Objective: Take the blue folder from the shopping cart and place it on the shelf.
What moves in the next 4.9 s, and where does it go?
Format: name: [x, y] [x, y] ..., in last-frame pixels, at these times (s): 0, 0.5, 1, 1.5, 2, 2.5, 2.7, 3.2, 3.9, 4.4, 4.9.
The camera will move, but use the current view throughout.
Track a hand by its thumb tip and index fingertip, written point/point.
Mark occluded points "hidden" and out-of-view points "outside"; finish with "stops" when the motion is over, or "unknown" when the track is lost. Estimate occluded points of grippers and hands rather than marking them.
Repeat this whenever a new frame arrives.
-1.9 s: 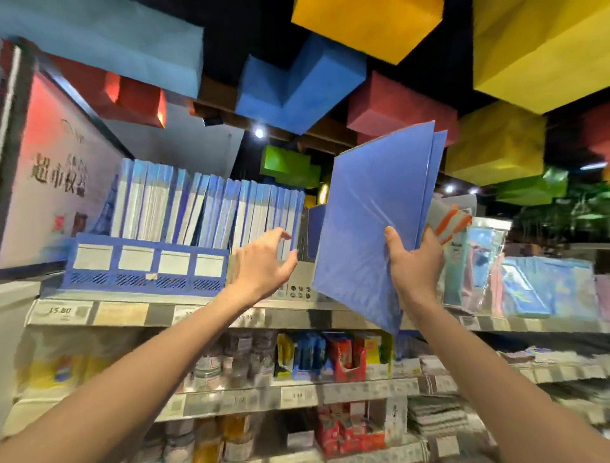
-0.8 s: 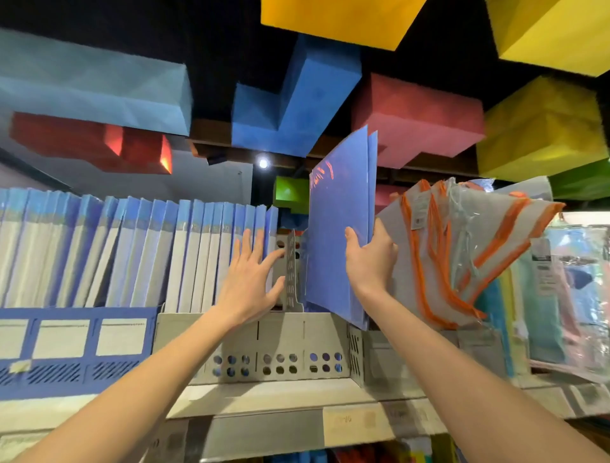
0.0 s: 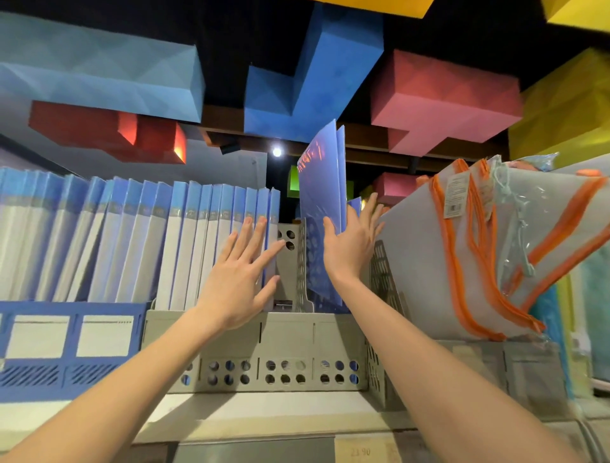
bunch of blue folders: [326, 218] [326, 227] [324, 229] [326, 239] [331, 235] [329, 233] [329, 235] [329, 239] [327, 253] [328, 252] [321, 253]
left hand: [278, 273]/[280, 234] [278, 273]/[280, 235] [276, 273]/[279, 236] [311, 277]/[307, 243] [346, 280]/[332, 248] [338, 286]/[331, 248] [340, 289]/[331, 249] [338, 287]/[321, 249] [334, 305]/[324, 249] [334, 269]/[318, 238] [333, 277]/[317, 240]
right hand: [328, 217]/[341, 205] [329, 226]/[345, 208] [327, 230]/[347, 220] [334, 238]/[353, 215] [348, 240]/[351, 222] [332, 247]/[353, 221] [333, 250]/[354, 222] [336, 256]/[354, 223] [347, 243]/[347, 233] [345, 248]/[360, 228] [347, 252]/[353, 236]

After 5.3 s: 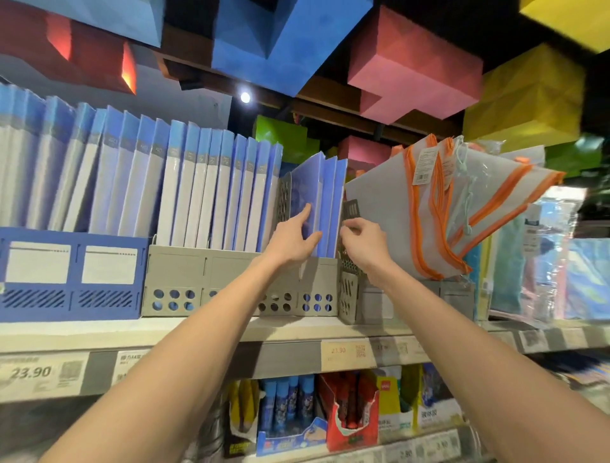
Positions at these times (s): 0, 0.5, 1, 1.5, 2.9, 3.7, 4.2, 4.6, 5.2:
left hand: [319, 230]/[306, 201] [277, 267]/[282, 265] unknown
right hand: [343, 227]/[342, 221] [312, 275]/[304, 271] unknown

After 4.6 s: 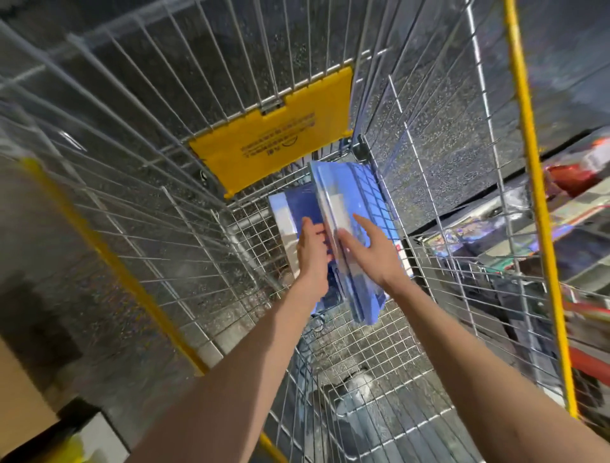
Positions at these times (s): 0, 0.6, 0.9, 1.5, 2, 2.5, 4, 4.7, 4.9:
bunch of blue folders: [351, 234] [388, 226] [393, 226] [400, 246] [561, 354] hidden hidden hidden hidden
left hand: [309, 220]/[332, 229] [369, 211]/[370, 202] [357, 209]/[377, 208] [355, 220]/[358, 239] [477, 382]/[369, 269] unknown
right hand: [340, 231]/[353, 216] [393, 209]/[380, 227] [385, 215]/[379, 218] [427, 248]/[442, 270] unknown

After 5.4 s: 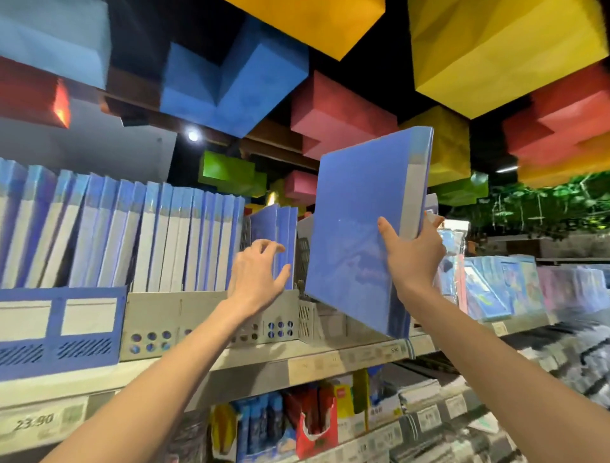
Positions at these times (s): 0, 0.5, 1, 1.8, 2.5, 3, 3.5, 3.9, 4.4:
bunch of blue folders: [367, 231] [340, 222] [322, 227] [316, 243] [316, 254] [318, 254] [319, 252] stops
left hand: [289, 265]/[281, 249] [294, 265]/[287, 231] [298, 272]/[298, 240] [298, 274]/[298, 247] [297, 274]/[297, 247] [296, 275]/[295, 247] [295, 287]/[287, 259] [323, 300]/[314, 275] outside/[336, 450]
right hand: [381, 216]/[398, 215] [351, 213]/[362, 206] [329, 217]/[339, 212] [320, 240]/[328, 241] [320, 260]/[332, 253] [318, 265]/[333, 261] [326, 286]/[339, 271] [343, 303]/[345, 290] outside/[372, 459]

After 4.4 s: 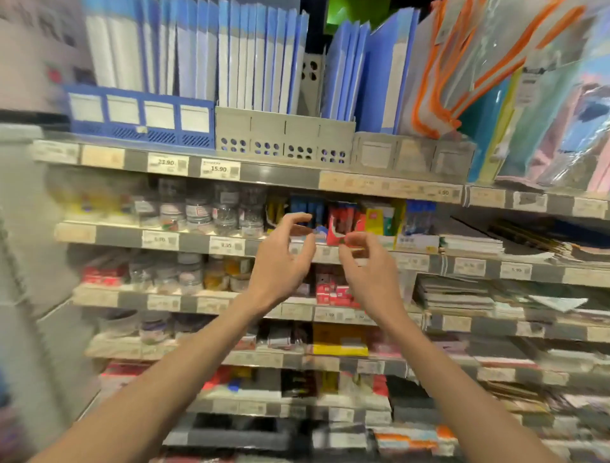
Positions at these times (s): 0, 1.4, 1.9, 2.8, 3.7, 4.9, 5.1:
right hand: [342, 243]/[344, 237] outside outside outside outside outside outside

